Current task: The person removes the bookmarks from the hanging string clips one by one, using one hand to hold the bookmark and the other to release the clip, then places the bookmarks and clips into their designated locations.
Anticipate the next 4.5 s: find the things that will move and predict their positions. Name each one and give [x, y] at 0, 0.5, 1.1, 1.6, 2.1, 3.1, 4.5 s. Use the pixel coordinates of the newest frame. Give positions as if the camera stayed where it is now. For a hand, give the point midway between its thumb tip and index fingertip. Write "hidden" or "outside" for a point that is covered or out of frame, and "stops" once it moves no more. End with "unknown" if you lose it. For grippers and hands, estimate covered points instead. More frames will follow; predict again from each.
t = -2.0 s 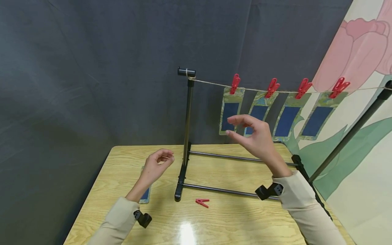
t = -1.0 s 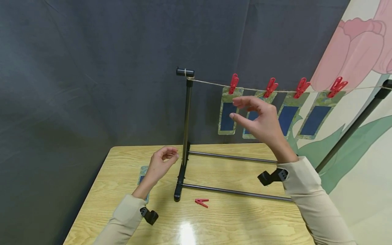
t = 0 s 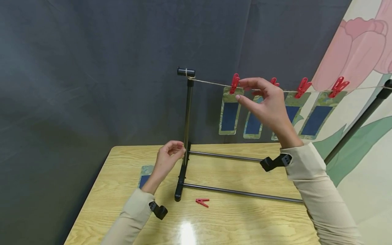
left hand: [189, 147] [191, 143] [194, 139] [196, 136] [199, 136] [203, 132] [212, 132]
right hand: [243, 91] [246, 83] [246, 77] [245, 76] [242, 75] [238, 76] [240, 78]

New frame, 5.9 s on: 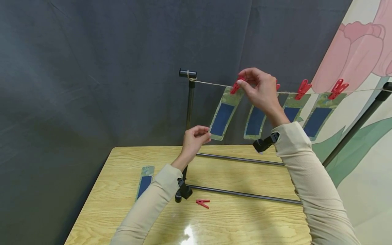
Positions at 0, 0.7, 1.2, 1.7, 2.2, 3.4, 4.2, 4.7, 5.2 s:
blue bookmark with green patterned border: [224, 114] [222, 114] [219, 116] [216, 116] [214, 117] [209, 119] [204, 121] [201, 124] [197, 125]
red clothespin: [237, 86] [240, 82] [240, 81] [242, 82] [242, 85] [240, 88] [238, 94] [235, 101] [234, 107]
left hand: [215, 132] [213, 132] [211, 133] [208, 134] [206, 134] [200, 137] [195, 140] [192, 142] [188, 144]
right hand: [243, 78] [247, 74] [247, 73] [250, 75] [250, 77] [250, 87] [251, 97] [248, 104] [248, 111]

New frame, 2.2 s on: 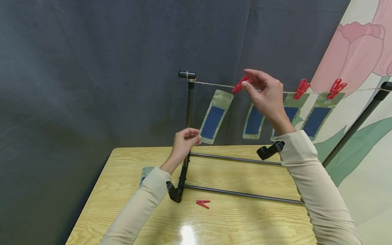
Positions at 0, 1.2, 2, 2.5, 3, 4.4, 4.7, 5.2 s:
blue bookmark with green patterned border: [214, 117] [208, 119] [204, 122] [201, 124] [197, 126] [186, 129] [182, 129] [178, 131]
red clothespin: [240, 85] [239, 88] [237, 94] [234, 101] [233, 107] [231, 124] [230, 128] [229, 131]
left hand: [206, 135] [200, 138] [195, 140] [192, 142] [187, 145] [178, 148] [175, 148] [171, 150]
right hand: [248, 77] [248, 87] [250, 97] [247, 104] [247, 111] [245, 128] [243, 132] [243, 135]

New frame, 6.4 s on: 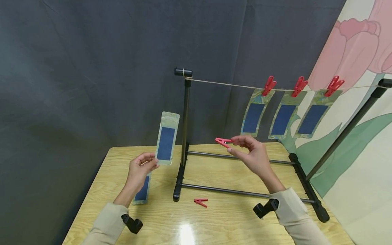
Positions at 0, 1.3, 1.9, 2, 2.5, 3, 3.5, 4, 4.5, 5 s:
blue bookmark with green patterned border: [167, 139] [153, 150] [151, 156] [152, 157] [151, 161] [148, 165] [146, 169] [145, 172] [144, 175] [144, 178]
red clothespin: [222, 142] [219, 157] [217, 164] [217, 165] [216, 170] [211, 175] [210, 179] [209, 182] [209, 185] [208, 188]
left hand: [161, 158] [150, 169] [148, 174] [148, 175] [148, 179] [145, 182] [142, 186] [143, 189] [142, 191] [141, 194]
right hand: [235, 145] [231, 160] [229, 166] [228, 167] [227, 172] [222, 176] [220, 181] [220, 184] [219, 186] [218, 190]

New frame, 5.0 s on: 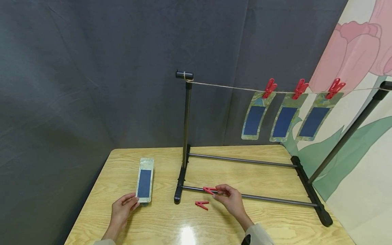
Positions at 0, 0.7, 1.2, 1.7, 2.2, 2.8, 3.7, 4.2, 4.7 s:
blue bookmark with green patterned border: [145, 180] [145, 184] [146, 186] [146, 188] stops
red clothespin: [209, 191] [209, 193] [209, 196] [207, 197] stops
right hand: [219, 192] [218, 195] [217, 198] [216, 199] [216, 200] [215, 200] [216, 201] [216, 201] [218, 195]

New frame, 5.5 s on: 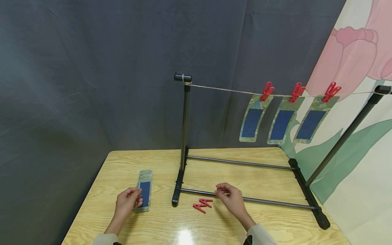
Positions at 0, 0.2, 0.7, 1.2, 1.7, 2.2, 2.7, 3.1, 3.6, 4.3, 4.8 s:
left hand: [145, 190] [146, 188] [151, 182] [155, 177] [159, 171] [165, 169] [170, 165] [174, 162] [178, 159] [184, 154] [188, 152]
right hand: [220, 190] [222, 187] [224, 182] [226, 175] [229, 170] [232, 163] [234, 157] [240, 148] [245, 138] [251, 126] [255, 118]

